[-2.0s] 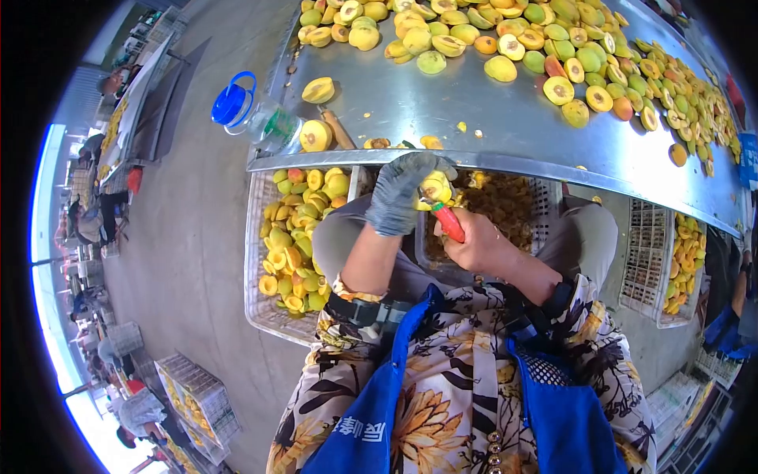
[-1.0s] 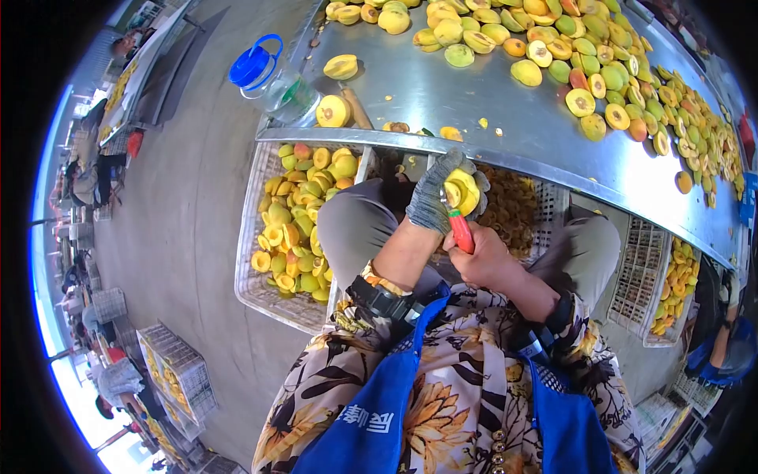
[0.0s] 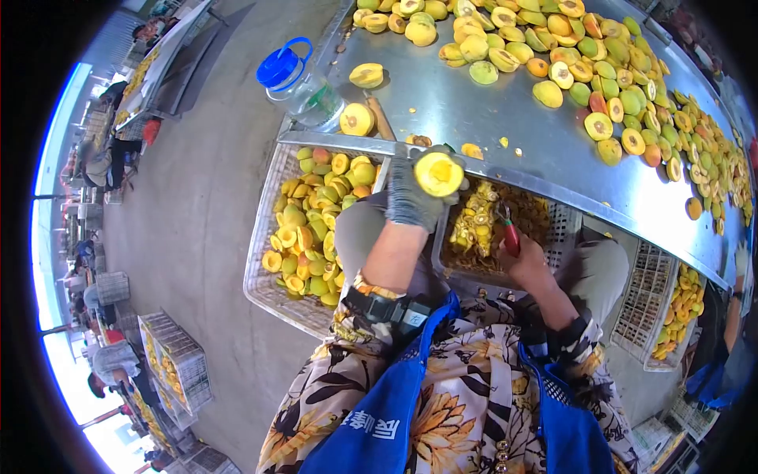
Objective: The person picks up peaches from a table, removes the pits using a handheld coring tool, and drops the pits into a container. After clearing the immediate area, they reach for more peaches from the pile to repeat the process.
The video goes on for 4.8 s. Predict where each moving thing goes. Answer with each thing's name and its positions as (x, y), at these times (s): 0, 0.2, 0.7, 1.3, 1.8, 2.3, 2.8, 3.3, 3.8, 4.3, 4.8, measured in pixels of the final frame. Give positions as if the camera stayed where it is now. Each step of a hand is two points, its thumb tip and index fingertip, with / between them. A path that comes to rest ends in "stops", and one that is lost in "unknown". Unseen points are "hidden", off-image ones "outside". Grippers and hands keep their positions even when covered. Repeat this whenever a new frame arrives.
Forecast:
red-handled coring tool: (510, 236) (516, 234) (523, 226) (569, 195) (555, 195) (507, 224) (501, 234) (495, 237) (497, 227) (482, 230) (498, 254)
yellow peach half: (438, 174) (329, 171) hidden hidden hidden hidden hidden hidden hidden hidden hidden
pale green peach half: (483, 72) (483, 72) (483, 72) (509, 144) (520, 187) (492, 191) (499, 203) (499, 207) (495, 195) (484, 196) hidden
left hand: (406, 141)/(444, 154) (304, 149)/(324, 144) (448, 81)/(436, 71) (511, 113)/(518, 128) (510, 164)/(521, 166) (473, 155)/(496, 160) (520, 156)/(525, 188) (506, 172)/(513, 188) (497, 152)/(506, 176) (479, 135)/(503, 171) (352, 150)/(337, 144)
right hand: (499, 252)/(505, 246) (505, 251)/(512, 246) (513, 241)/(519, 235) (554, 202)/(561, 193) (529, 192)/(524, 195) (495, 240)/(508, 229) (490, 252)/(495, 243) (484, 256)/(486, 248) (482, 262)/(475, 252) (470, 259)/(460, 248) (511, 258)/(511, 252)

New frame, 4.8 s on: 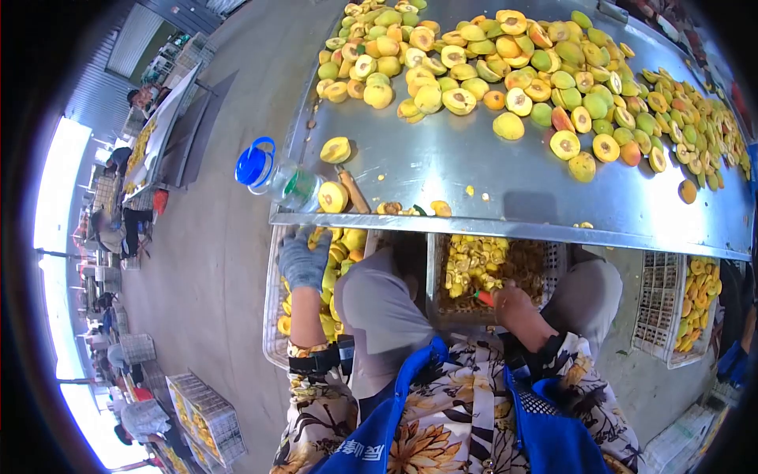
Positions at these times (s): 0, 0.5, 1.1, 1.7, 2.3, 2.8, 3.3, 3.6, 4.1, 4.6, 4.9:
red-handled coring tool: (483, 297) (498, 276) (477, 267) (479, 295) (470, 299) (464, 295) (488, 289) (483, 283) (515, 212) (493, 273) (506, 302)
yellow peach half: (410, 110) (404, 107) (459, 235) (465, 270) (472, 265) (461, 256) (298, 246) hidden hidden hidden hidden
yellow peach half: (428, 98) (428, 98) (428, 98) (428, 98) (428, 98) (428, 98) (428, 98) (428, 98) (465, 197) (460, 238) (479, 266)
left hand: (328, 230)/(316, 226) (429, 119)/(411, 97) (439, 205)/(460, 205) (477, 228)/(490, 243) (463, 239)/(469, 238) (454, 229)/(464, 234) (310, 240)/(294, 236) (425, 106)/(431, 88) (466, 186)/(464, 201) (433, 226)/(458, 214) (451, 246)/(478, 240)
right hand: (496, 299)/(496, 293) (498, 290)/(502, 276) (467, 281)/(483, 268) (475, 312)/(477, 300) (457, 327)/(456, 323) (457, 327)/(446, 320) (502, 299)/(503, 287) (492, 293)/(492, 279) (496, 224)/(507, 198) (481, 285)/(491, 261) (495, 318)/(512, 300)

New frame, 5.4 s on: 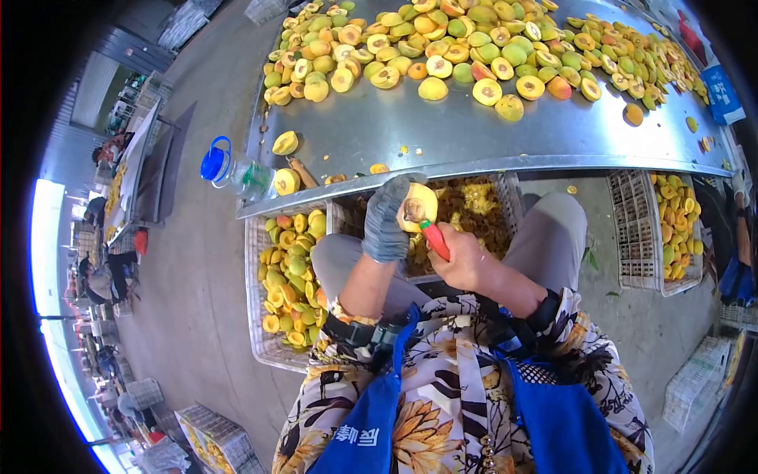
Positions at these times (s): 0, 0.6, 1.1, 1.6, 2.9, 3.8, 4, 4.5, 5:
red-handled coring tool: (434, 238) (423, 242) (429, 216) (460, 218) (434, 212) (430, 213) (430, 216) (423, 221) (410, 223)
yellow peach half: (417, 207) (412, 218) (362, 205) hidden hidden hidden hidden hidden hidden
large yellow peach half: (432, 89) (432, 89) (432, 89) (432, 89) (415, 187) (422, 187) (426, 185) (413, 197) (399, 199)
left hand: (394, 183)/(414, 179) (403, 191)/(413, 189) (348, 188)/(355, 186) (423, 88)/(410, 74) (380, 161)/(406, 163) (398, 157)/(413, 161) (401, 154)/(420, 160) (401, 154)/(419, 173) (376, 165)/(401, 170)
right hand: (432, 251)/(437, 237) (423, 269)/(416, 263) (425, 245)/(416, 240) (457, 233)/(458, 225) (426, 228)/(437, 215) (426, 229)/(430, 218) (427, 226)/(431, 217) (426, 245)/(422, 241) (399, 250)/(395, 247)

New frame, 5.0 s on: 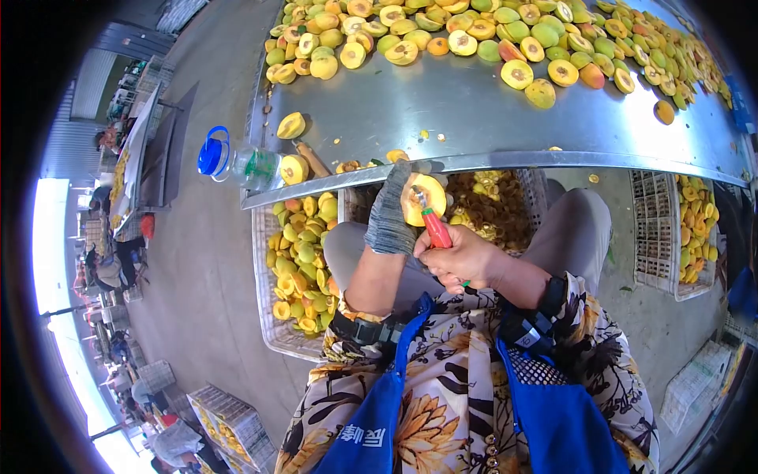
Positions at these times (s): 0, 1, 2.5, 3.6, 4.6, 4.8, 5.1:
red-handled coring tool: (435, 228) (433, 250) (494, 181) (451, 241) (435, 244) (432, 244) (425, 247)
large yellow peach half: (423, 199) (317, 217) hidden hidden hidden hidden hidden
yellow-green peach half: (516, 75) (516, 75) (455, 182) (438, 210) (436, 213) (437, 207) (430, 213)
left hand: (397, 161)/(426, 166) (313, 202)/(314, 196) (438, 179)/(443, 153) (426, 171)/(441, 176) (425, 185)/(434, 188) (428, 195)/(424, 178) (409, 187)/(416, 186)
right hand: (422, 259)/(418, 254) (437, 277)/(429, 267) (465, 191)/(463, 186) (451, 252)/(456, 234) (430, 276)/(423, 269) (427, 276)/(417, 268) (420, 281)/(413, 275)

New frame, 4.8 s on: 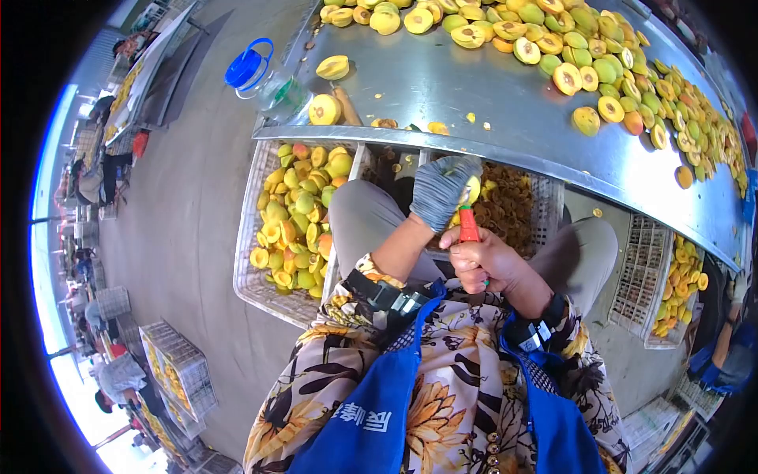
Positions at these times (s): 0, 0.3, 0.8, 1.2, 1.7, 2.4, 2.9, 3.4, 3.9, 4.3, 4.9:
red-handled coring tool: (468, 224) (458, 226) (463, 220) (473, 227) (555, 224) (545, 167) (499, 202) (491, 207) (480, 209) (477, 230) (523, 208)
yellow-green peach half: (469, 191) (459, 194) (427, 174) hidden hidden hidden hidden hidden hidden hidden hidden
red-blushed peach half: (566, 79) (566, 79) (566, 79) (566, 79) (575, 86) (508, 154) (503, 162) (484, 172) (481, 183) hidden hidden
left hand: (476, 175)/(476, 157) (458, 161)/(462, 163) (406, 137)/(423, 141) (359, 113)/(348, 106) (581, 92)/(568, 63) (497, 119)/(511, 123) (488, 131)/(504, 139) (496, 131)/(512, 145) (488, 148)/(495, 158) (336, 154)/(327, 147) (490, 50)/(475, 31)
right hand: (455, 255)/(444, 244) (445, 258)/(437, 250) (450, 253)/(440, 242) (474, 239)/(481, 231) (548, 230)/(556, 220) (527, 166)/(527, 156) (486, 211)/(501, 198) (478, 228)/(479, 216) (469, 242)/(456, 234) (480, 242)/(480, 234) (514, 213)/(519, 201)

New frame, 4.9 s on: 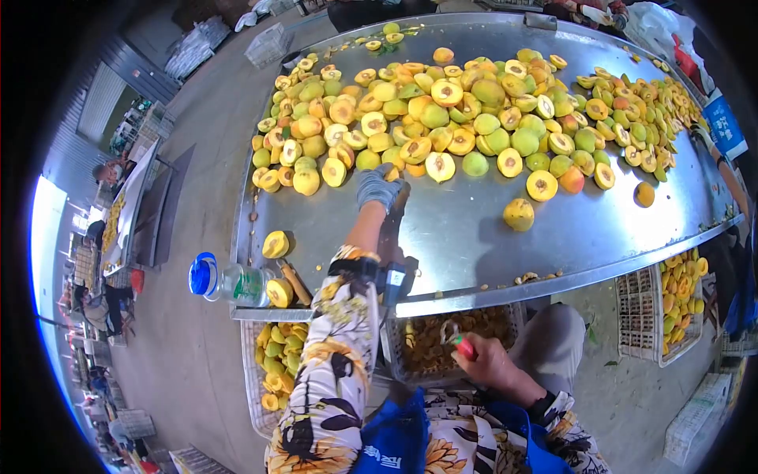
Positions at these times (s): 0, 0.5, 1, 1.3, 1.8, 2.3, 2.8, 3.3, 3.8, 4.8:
red-handled coring tool: (463, 346) (457, 318) (423, 368) (429, 372) (421, 373) (415, 373) (392, 362) (404, 380) (436, 358) (434, 331)
golden peach half: (388, 174) (420, 324) (401, 341) (420, 350) (411, 355) (409, 352) (387, 327) (308, 326) hidden hidden
pale yellow peach half: (334, 172) (334, 172) (334, 172) (334, 172) (334, 172) (334, 172) (334, 172) (334, 172) (335, 172) (408, 334)
left hand: (402, 185)/(385, 167) (430, 337)/(418, 289) (376, 323)/(391, 315) (400, 339)/(405, 326) (397, 339)/(406, 331) (402, 331)/(414, 326) (374, 307)/(380, 302) (289, 316)/(296, 310) (340, 190)/(321, 165) (384, 325)/(405, 312)
right hand: (454, 355)/(460, 340) (431, 332)/(433, 320) (412, 381)/(428, 363) (420, 385)/(430, 371) (415, 388)/(418, 385) (411, 398)/(406, 393) (392, 390)/(384, 386) (407, 408)/(399, 406) (438, 370)/(439, 354) (415, 345)/(424, 332)

